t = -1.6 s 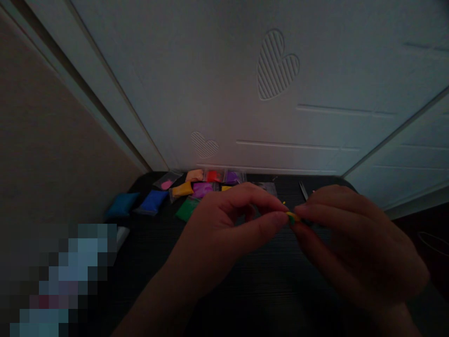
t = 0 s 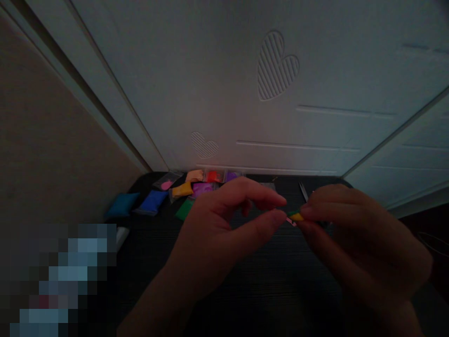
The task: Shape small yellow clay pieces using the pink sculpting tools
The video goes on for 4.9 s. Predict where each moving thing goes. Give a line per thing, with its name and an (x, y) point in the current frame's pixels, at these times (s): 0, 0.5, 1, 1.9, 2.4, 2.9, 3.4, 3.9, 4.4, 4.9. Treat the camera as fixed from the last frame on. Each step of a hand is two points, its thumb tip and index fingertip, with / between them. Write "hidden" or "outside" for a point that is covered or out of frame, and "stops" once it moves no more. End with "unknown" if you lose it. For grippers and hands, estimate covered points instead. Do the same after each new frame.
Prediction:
small yellow and green clay piece: (295, 216) (296, 215) (297, 216) (299, 220) (300, 222) (299, 219) (299, 222) (295, 223) (284, 208) (236, 166)
left hand: (285, 219)/(287, 207) (282, 226)/(299, 215) (283, 225)/(298, 214) (285, 229)/(298, 221) (286, 230)/(302, 224) (286, 230)/(303, 220) (285, 222)/(292, 217) (288, 226)/(295, 221) (275, 210)/(281, 206) (232, 171)/(234, 173)
right hand: (306, 224)/(306, 216) (305, 225)/(306, 218) (301, 228)/(304, 216) (303, 232)/(304, 218) (306, 232)/(303, 220) (308, 231)/(309, 221) (308, 237)/(309, 223) (307, 230)/(302, 221) (316, 223)/(315, 202) (346, 189)/(342, 183)

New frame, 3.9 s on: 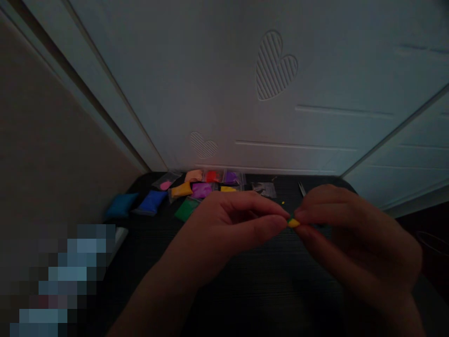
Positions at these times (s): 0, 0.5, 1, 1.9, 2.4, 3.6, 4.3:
small yellow and green clay piece: (293, 222) (282, 207) (234, 166) (222, 161) (229, 164) (235, 166) (242, 171)
thin pink sculpting tool: hidden (337, 208) (337, 208) (337, 208) (337, 208) (339, 210) (361, 220)
left hand: (286, 225)/(293, 220) (273, 210)/(279, 205) (230, 171)/(233, 173) (218, 167)/(220, 169) (226, 169)/(229, 170) (231, 170)/(234, 171) (236, 178)/(238, 181)
right hand: (304, 229)/(300, 220) (314, 222)/(312, 201) (345, 189)/(340, 182) (312, 222)/(308, 217) (342, 217)/(340, 212) (344, 218)/(347, 214) (380, 224)/(371, 222)

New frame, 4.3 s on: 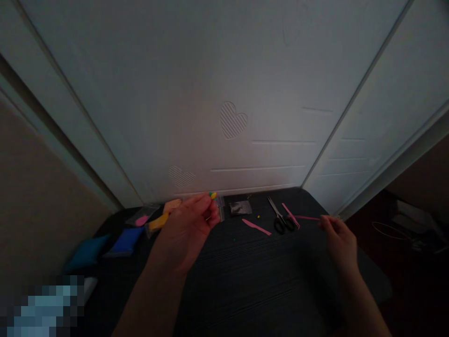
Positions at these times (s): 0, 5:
small yellow and green clay piece: (213, 196) (219, 202)
thin pink sculpting tool: (311, 218) (273, 233)
left hand: (209, 201)/(210, 203) (218, 206)/(216, 200)
right hand: (322, 218)/(319, 218) (257, 266)/(264, 272)

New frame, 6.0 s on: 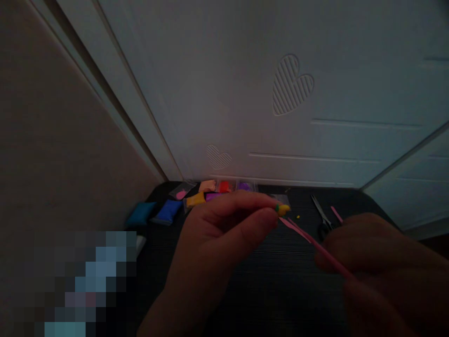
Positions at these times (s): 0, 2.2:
small yellow and green clay piece: (282, 210) (250, 178)
left hand: (278, 210)/(280, 204) (246, 184)/(251, 187)

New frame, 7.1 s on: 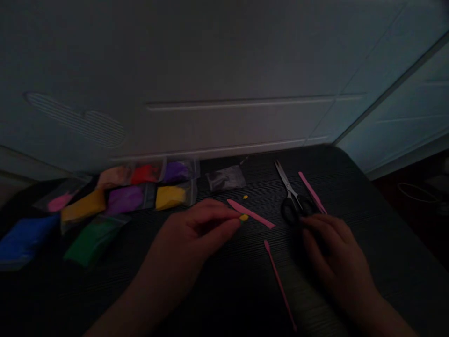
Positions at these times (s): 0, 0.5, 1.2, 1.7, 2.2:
small yellow and green clay piece: (243, 218) (197, 287) (180, 290) hidden hidden
black-handled scissors: (293, 194) (294, 197) (300, 255) hidden hidden
left hand: (239, 227)/(244, 223) (187, 301)/(197, 288) (170, 307)/(182, 289) unknown
right hand: (308, 239)/(303, 223) (295, 216)/(298, 200) (283, 325)/(283, 268) unknown

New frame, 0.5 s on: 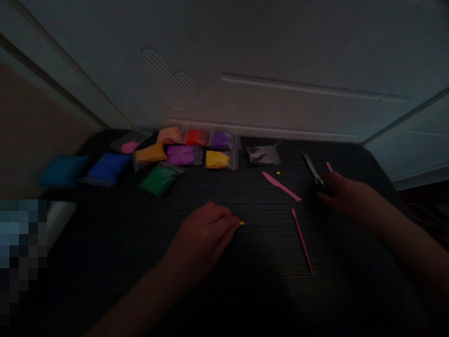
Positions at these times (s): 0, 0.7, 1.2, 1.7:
small yellow and green clay piece: (241, 223) (235, 218) (255, 248) hidden
black-handled scissors: (319, 180) (341, 198) (328, 195) hidden
left hand: (235, 229)/(240, 224) (229, 226)/(235, 219) (227, 272)/(245, 254) (236, 318)/(249, 305)
right hand: (318, 194)/(321, 183) (323, 238)/(322, 210) (265, 271)/(285, 212) unknown

